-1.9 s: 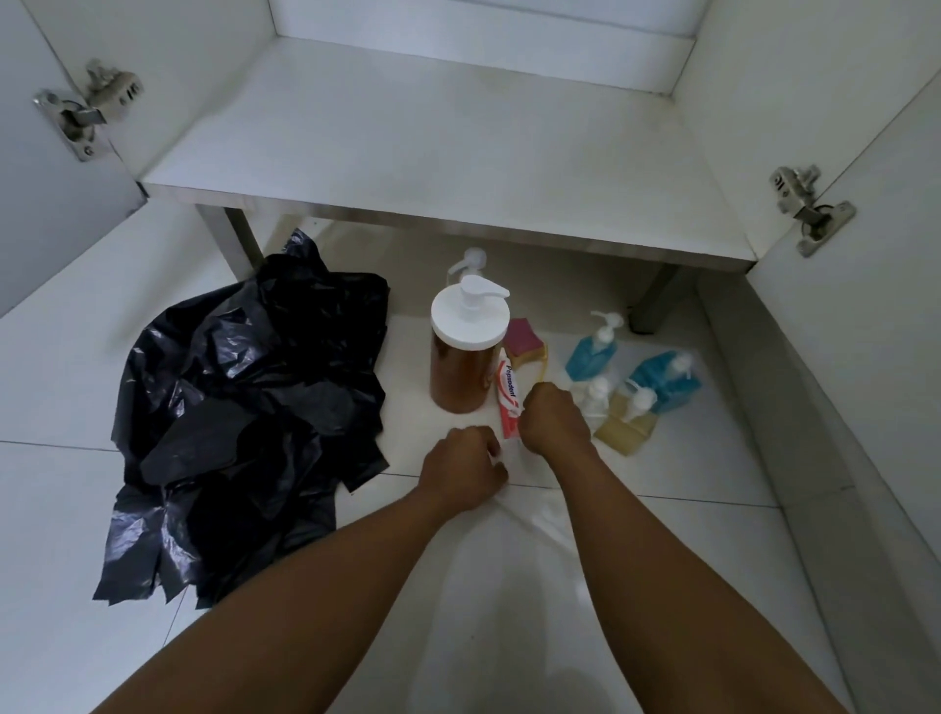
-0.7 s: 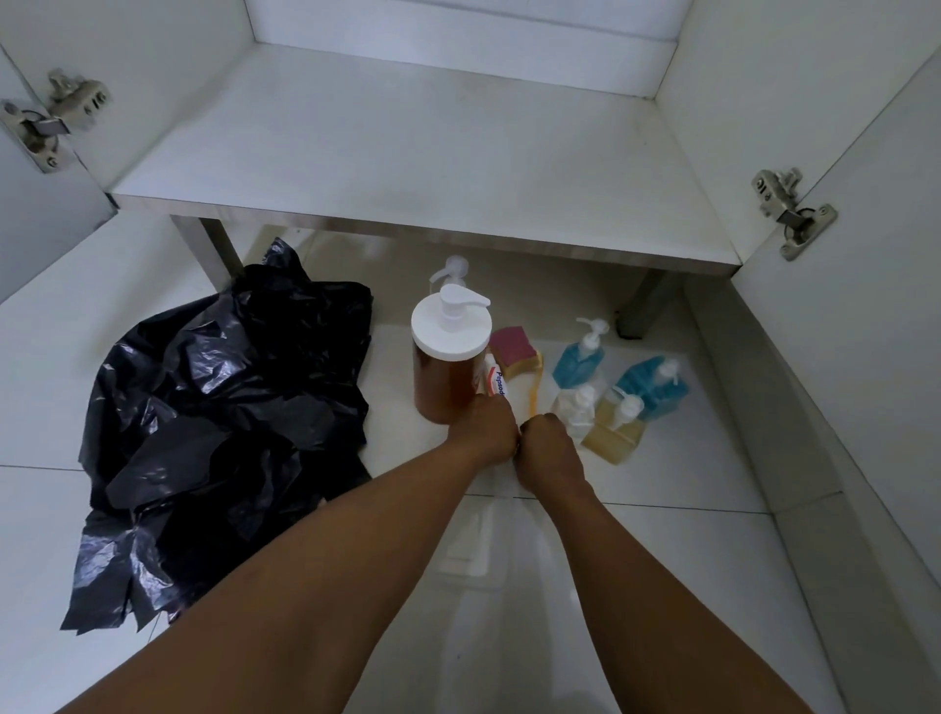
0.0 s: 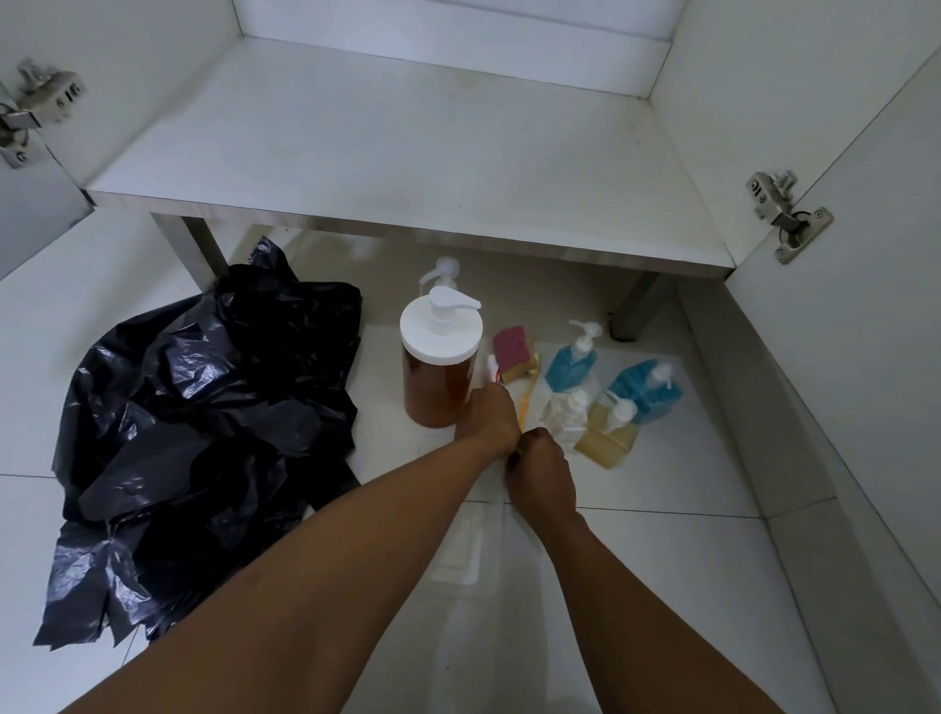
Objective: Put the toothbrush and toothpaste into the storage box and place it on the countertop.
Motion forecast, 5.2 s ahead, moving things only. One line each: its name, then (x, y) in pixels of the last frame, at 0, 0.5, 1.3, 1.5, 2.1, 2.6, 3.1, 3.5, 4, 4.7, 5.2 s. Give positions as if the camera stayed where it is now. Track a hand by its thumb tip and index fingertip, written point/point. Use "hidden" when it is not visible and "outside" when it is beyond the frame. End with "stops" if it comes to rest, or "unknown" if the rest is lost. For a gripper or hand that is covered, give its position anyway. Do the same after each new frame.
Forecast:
red and white toothpaste tube: (493, 371) (518, 367) (426, 490) (419, 497) (404, 530) (404, 530) (254, 353) outside hidden hidden hidden
yellow toothbrush: (526, 397) (551, 347) (477, 473) (459, 494) (455, 502) (440, 496) (308, 334) outside hidden hidden hidden
clear plastic storage box: (462, 551) (462, 551) (462, 551) (462, 551) (462, 551) (436, 524) (321, 346) outside hidden hidden hidden
pink and yellow sponge: (513, 352) (551, 299) (542, 348) stops
left hand: (507, 423)/(501, 396) (516, 402)/(515, 376) (438, 520)/(440, 460) (440, 503)/(428, 470) (421, 523)/(394, 480) (378, 506)/(369, 502) (250, 339)/(255, 348) outside unknown
right hand: (519, 450)/(519, 450) (524, 411)/(518, 401) (467, 533)/(474, 494) (466, 546)/(466, 535) (453, 549)/(461, 528) (436, 500)/(456, 489) (326, 318)/(332, 322) outside unknown

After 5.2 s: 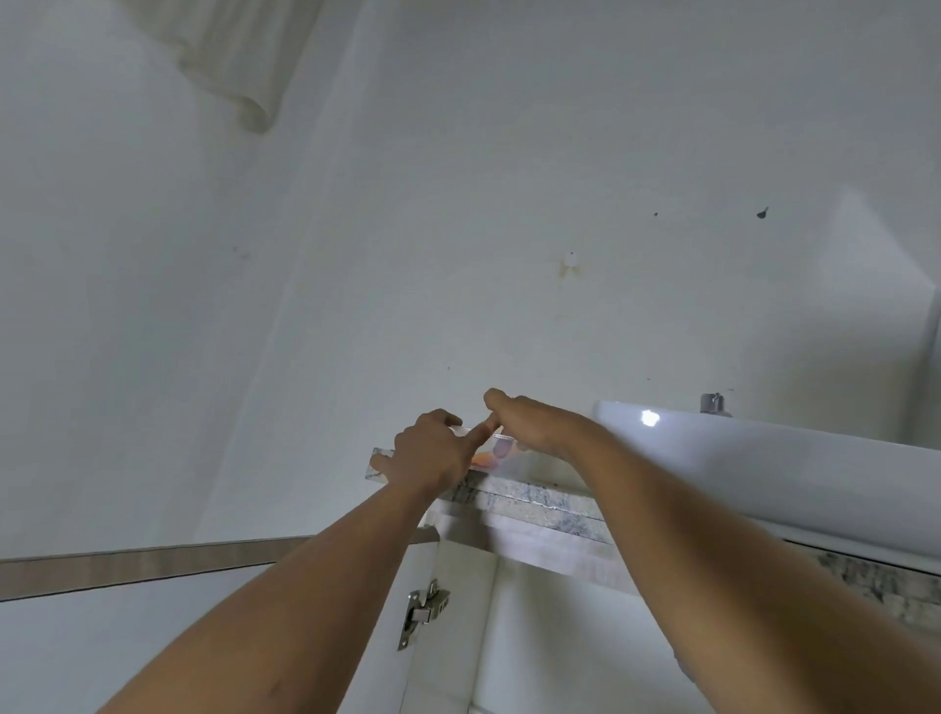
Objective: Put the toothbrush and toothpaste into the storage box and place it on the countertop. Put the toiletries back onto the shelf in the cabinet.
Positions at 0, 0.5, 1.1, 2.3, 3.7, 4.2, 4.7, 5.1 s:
yellow toothbrush: (484, 459) (506, 467) (517, 464) hidden hidden hidden hidden hidden
left hand: (493, 414)/(458, 423) (493, 419)/(460, 425) (477, 414)/(450, 419) outside outside outside outside outside
right hand: (489, 397)/(480, 432) (491, 401)/(498, 452) (526, 421)/(547, 441) outside outside outside outside outside

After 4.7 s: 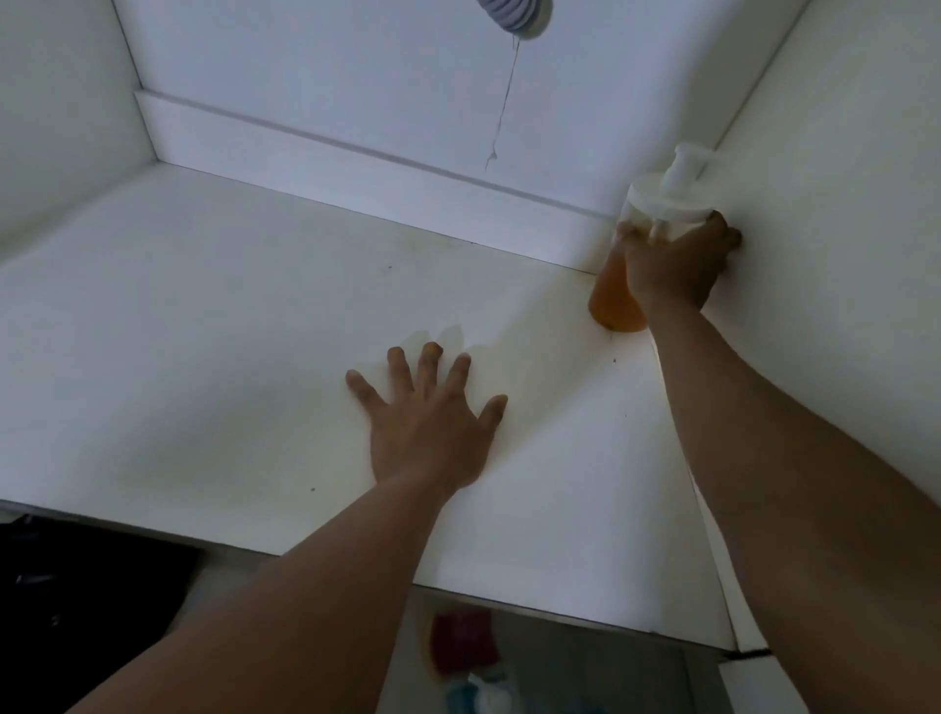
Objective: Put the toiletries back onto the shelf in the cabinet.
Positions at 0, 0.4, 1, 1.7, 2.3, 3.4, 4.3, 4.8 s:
large round amber pump bottle: (644, 253) (642, 260) (635, 246) (661, 274) stops
tall cream pump bottle: hidden hidden hidden hidden hidden outside (527, 457) (641, 340)
blue square pump bottle: outside outside outside outside outside outside (621, 566) (655, 454)
left hand: (500, 391)/(464, 344) (500, 392)/(463, 345) (498, 393)/(462, 347) (493, 424)/(466, 375) (328, 707)/(340, 597) (288, 707)/(254, 620) (576, 421)/(494, 315) (668, 342)/(611, 276)
right hand: (622, 224)/(696, 219) (644, 252)/(689, 209) (661, 228)/(682, 194) (565, 472)/(583, 449) outside outside (601, 531)/(686, 519) (631, 431)/(693, 423)

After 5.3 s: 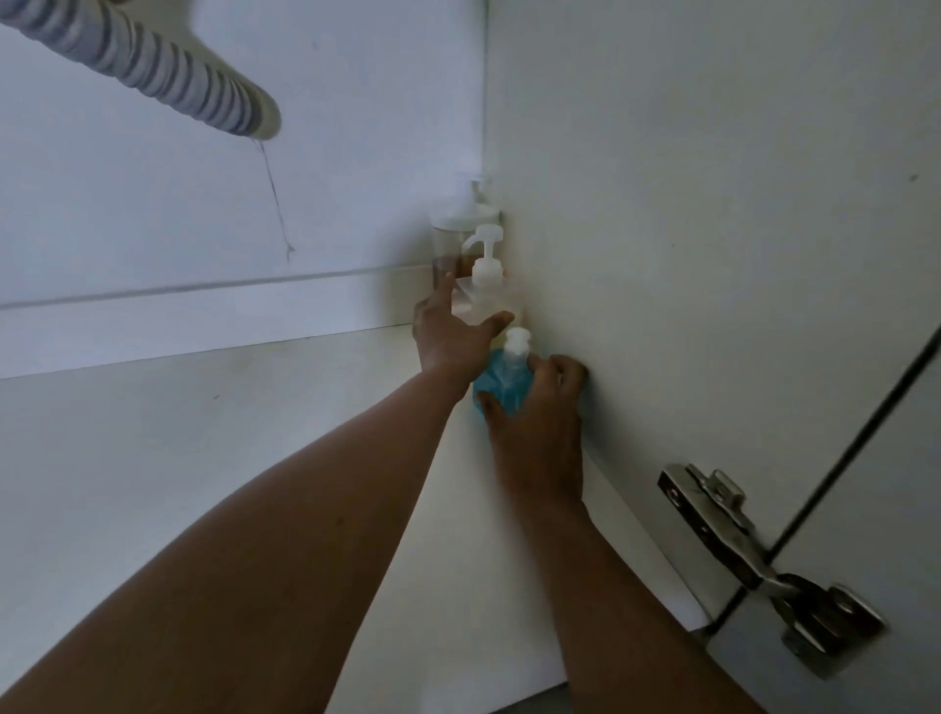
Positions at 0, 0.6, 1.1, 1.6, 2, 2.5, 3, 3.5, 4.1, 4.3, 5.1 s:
blue square pump bottle: (504, 380) (509, 372) (511, 357) (507, 349) stops
yellow pump bottle: outside outside outside outside outside outside outside outside outside outside (528, 556)
small clear pump bottle: outside outside outside outside outside outside outside outside outside outside (417, 640)
left hand: (521, 310)/(464, 275) (465, 319)/(467, 317) (471, 367)/(467, 348) (408, 588)/(416, 546) outside outside outside outside outside outside (427, 638)/(387, 548)
right hand: (480, 385)/(528, 354) (502, 384)/(516, 357) (497, 383)/(509, 338) (537, 508)/(520, 502) outside outside outside outside outside outside (526, 582)/(559, 492)

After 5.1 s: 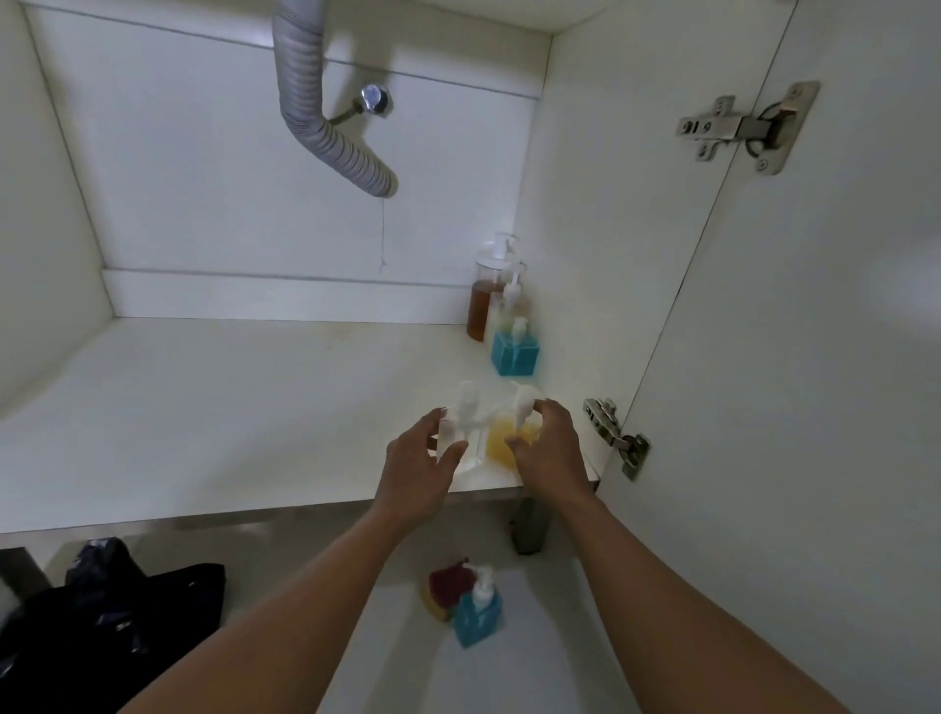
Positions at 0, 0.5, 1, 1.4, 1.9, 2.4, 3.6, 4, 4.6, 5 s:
blue rectangular pump bottle: (476, 614) (476, 614) (476, 614) (476, 614) (476, 614) (476, 614) (479, 609) (490, 609) (540, 434) (538, 407)
yellow pump bottle: (512, 436) (512, 385) (517, 376) stops
small clear pump bottle: (463, 434) (472, 396) (479, 396) (511, 392) (536, 375) stops
pink and yellow sponge: (448, 587) (448, 587) (448, 587) (448, 587) (448, 587) (448, 587) (454, 579) (446, 593) (449, 427) (437, 422)
left hand: (466, 438)/(449, 407) (466, 412)/(450, 377) (467, 409)/(456, 397) (469, 418)/(472, 389) (474, 418)/(469, 394) (474, 416)/(467, 394) (447, 604)/(447, 570) (424, 622)/(427, 596) (456, 462)/(428, 420) (449, 436)/(424, 413)
right hand: (510, 435)/(532, 401) (516, 393)/(517, 363) (525, 378)/(527, 347) (494, 374)/(525, 361) (528, 402)/(538, 372) (522, 392)/(534, 373) (462, 619)/(476, 596) (465, 628)/(490, 600) (522, 423)/(556, 410) (533, 394)/(554, 389)

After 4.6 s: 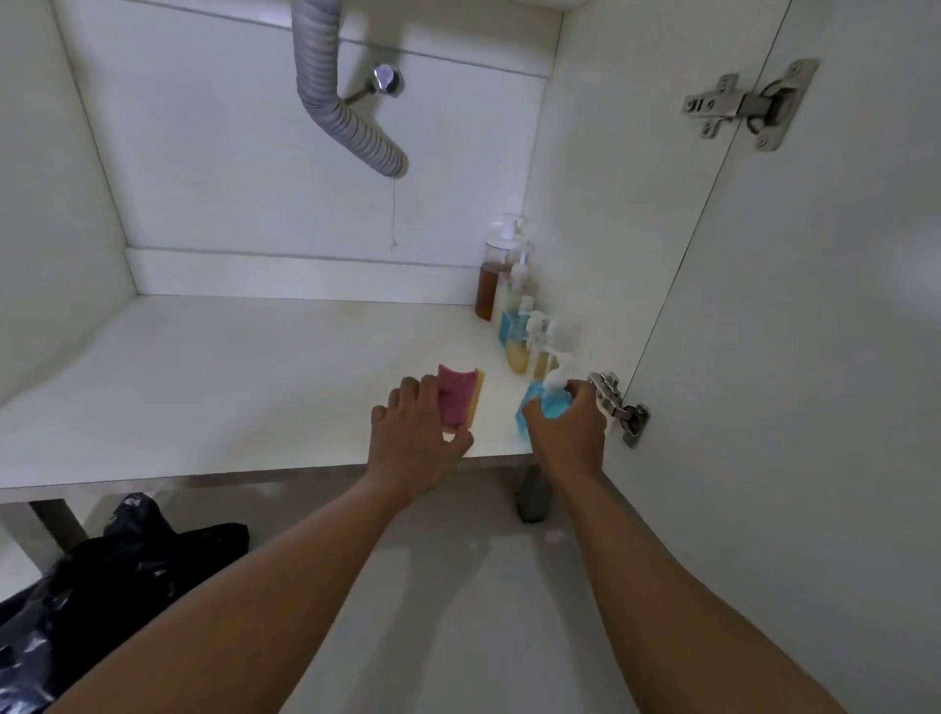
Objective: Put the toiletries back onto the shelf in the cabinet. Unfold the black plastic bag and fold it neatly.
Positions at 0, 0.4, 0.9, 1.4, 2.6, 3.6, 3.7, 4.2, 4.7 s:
blue rectangular pump bottle: (545, 405) (544, 382) (548, 359) (557, 368) stops
pink and yellow sponge: (459, 397) (447, 395) (449, 395) (461, 397) (454, 307) stops
black plastic bag: (103, 581) (103, 581) (103, 581) (103, 581) (103, 581) (103, 581) (103, 581) (103, 581) outside
left hand: (465, 429)/(439, 391) (458, 407)/(435, 385) (458, 407)/(436, 386) (458, 414)/(443, 386) (444, 372)/(425, 350) (423, 392)/(416, 377) (413, 416)/(407, 395) outside outside
right hand: (528, 394)/(561, 382) (539, 368)/(559, 364) (548, 357)/(561, 355) (477, 392)/(479, 373) (465, 306)/(469, 301) (467, 395)/(460, 390) (469, 423)/(461, 418) (203, 646)/(198, 629) outside

